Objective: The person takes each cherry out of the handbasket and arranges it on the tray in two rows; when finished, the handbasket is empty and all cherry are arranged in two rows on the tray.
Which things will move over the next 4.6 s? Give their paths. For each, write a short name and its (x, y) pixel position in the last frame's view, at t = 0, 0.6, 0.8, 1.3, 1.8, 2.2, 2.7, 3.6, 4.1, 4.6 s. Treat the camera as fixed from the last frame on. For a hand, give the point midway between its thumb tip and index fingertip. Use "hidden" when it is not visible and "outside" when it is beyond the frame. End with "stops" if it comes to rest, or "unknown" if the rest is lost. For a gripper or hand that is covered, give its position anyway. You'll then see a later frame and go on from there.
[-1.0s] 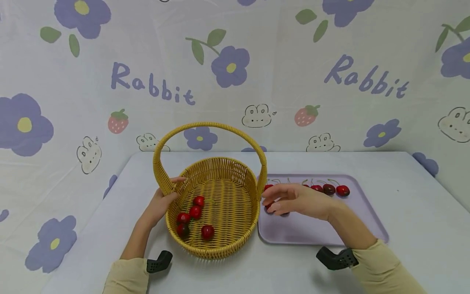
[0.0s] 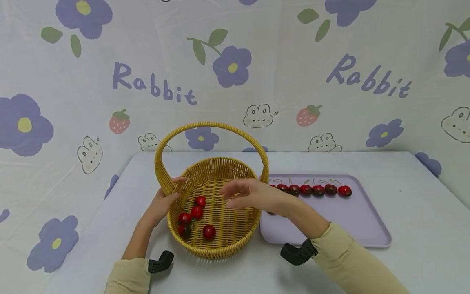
red cherry: (201, 201) (201, 201) (201, 201) (201, 201) (201, 201) (201, 201) (199, 201) (204, 189) (208, 193) (218, 204)
right hand: (230, 194) (217, 180) (214, 176) (209, 170) (207, 177) (202, 189) (202, 196) (207, 187) (209, 188) (221, 198)

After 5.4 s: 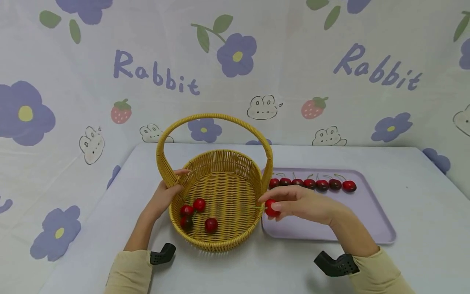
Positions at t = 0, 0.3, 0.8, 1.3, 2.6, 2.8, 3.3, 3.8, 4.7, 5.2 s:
red cherry: (272, 208) (295, 196) (303, 192) (306, 201) (302, 204) stops
right hand: (269, 198) (292, 189) (300, 186) (301, 194) (299, 195) (302, 192) (307, 182) (298, 179) (236, 194) (219, 197)

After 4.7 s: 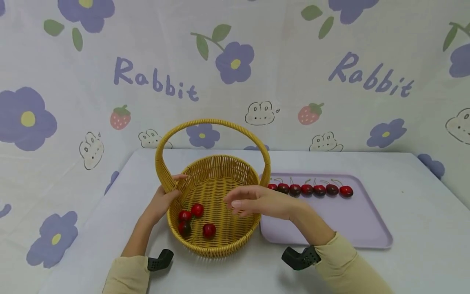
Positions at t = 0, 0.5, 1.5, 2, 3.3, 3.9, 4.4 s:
red cherry: (209, 230) (209, 230) (209, 230) (210, 228) (240, 211) (277, 211) (298, 214)
right hand: (234, 199) (217, 202) (206, 218) (214, 224) (241, 203) (275, 204) (295, 206)

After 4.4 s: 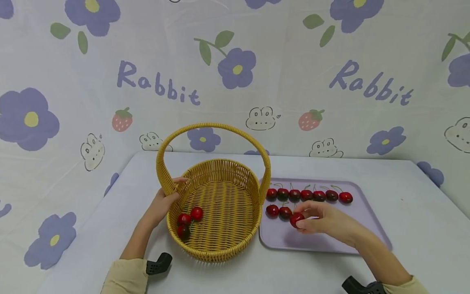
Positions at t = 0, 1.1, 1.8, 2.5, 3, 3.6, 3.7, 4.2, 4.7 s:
red cherry: (297, 220) (315, 218) stops
right hand: (294, 212) (310, 210) (309, 208) (308, 207) (311, 204) (310, 197) (307, 197) (282, 200) (257, 201)

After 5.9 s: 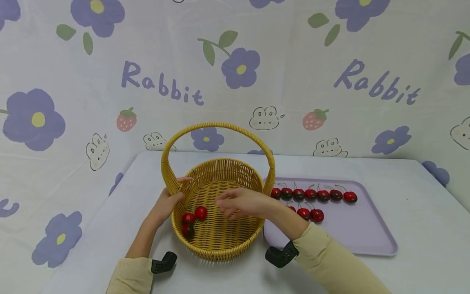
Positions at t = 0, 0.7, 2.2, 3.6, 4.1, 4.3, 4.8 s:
red cherry: (201, 212) (201, 212) (198, 217) (210, 208) (220, 198) (224, 198) (232, 205)
right hand: (224, 198) (218, 195) (205, 205) (214, 203) (225, 193) (228, 192) (235, 196)

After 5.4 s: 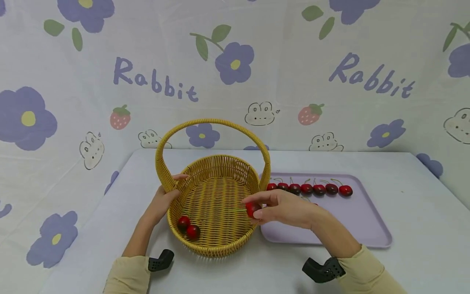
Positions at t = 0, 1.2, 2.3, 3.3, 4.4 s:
red cherry: (253, 210) (316, 208) (325, 211) stops
right hand: (252, 202) (312, 200) (320, 203) (326, 195) (289, 190)

